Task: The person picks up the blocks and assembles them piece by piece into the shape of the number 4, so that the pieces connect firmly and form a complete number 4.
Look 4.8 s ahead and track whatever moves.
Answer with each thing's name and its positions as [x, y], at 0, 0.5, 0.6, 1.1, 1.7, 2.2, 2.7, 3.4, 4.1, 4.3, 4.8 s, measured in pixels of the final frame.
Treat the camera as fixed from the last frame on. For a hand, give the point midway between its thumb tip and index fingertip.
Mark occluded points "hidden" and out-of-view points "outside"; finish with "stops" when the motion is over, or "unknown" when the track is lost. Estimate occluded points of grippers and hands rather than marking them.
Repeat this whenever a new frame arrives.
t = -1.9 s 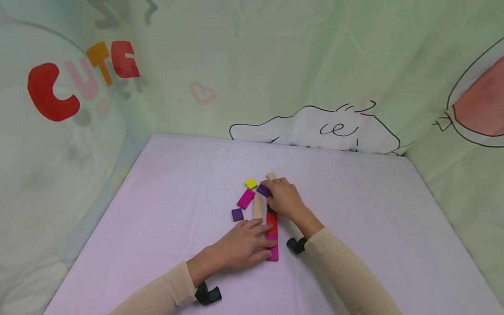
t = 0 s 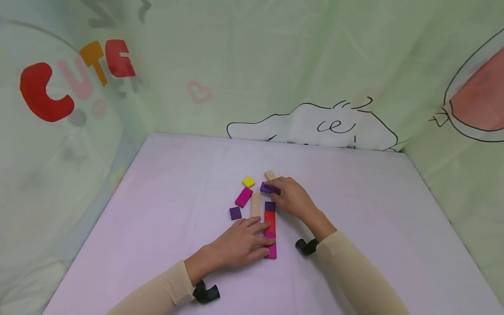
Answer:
purple rectangular block: [270, 189] [275, 190] [276, 191] [279, 194] [281, 198] [284, 201] [285, 204] [288, 206] stops
right hand: [280, 190] [285, 192] [286, 192] [288, 194] [292, 198] [294, 200] [296, 202] [298, 204] [296, 208] stops

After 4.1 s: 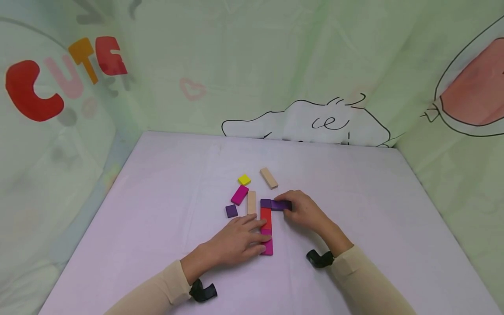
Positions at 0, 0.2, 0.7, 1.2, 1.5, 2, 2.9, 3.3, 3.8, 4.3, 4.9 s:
right hand: [292, 205] [292, 205] [290, 207] [289, 198] [290, 193] [292, 185] [281, 177] [276, 178] [276, 180] stops

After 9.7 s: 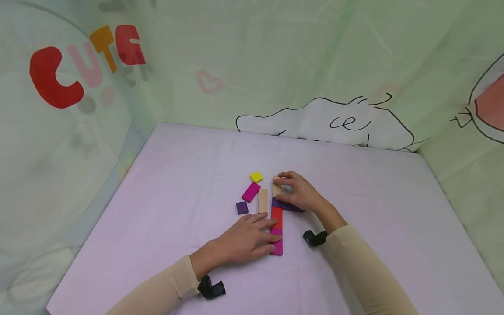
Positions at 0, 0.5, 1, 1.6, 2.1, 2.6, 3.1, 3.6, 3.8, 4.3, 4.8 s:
right hand: [286, 188] [286, 190] [286, 201] [287, 209] stops

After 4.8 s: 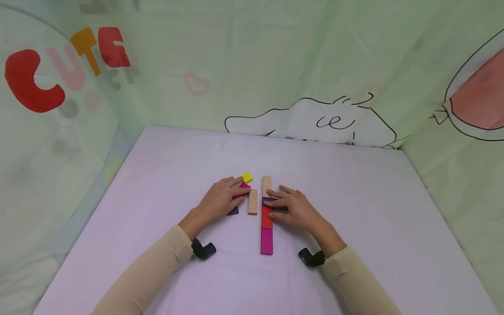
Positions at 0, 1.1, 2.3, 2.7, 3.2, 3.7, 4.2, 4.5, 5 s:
magenta rectangular block: [243, 189] [241, 189] [241, 194] [244, 206] [246, 214] [247, 218] [247, 214] [247, 211] [249, 205]
left hand: [259, 194] [254, 195] [257, 201] [259, 214] [261, 223] [262, 227] [261, 221] [261, 219] [263, 212]

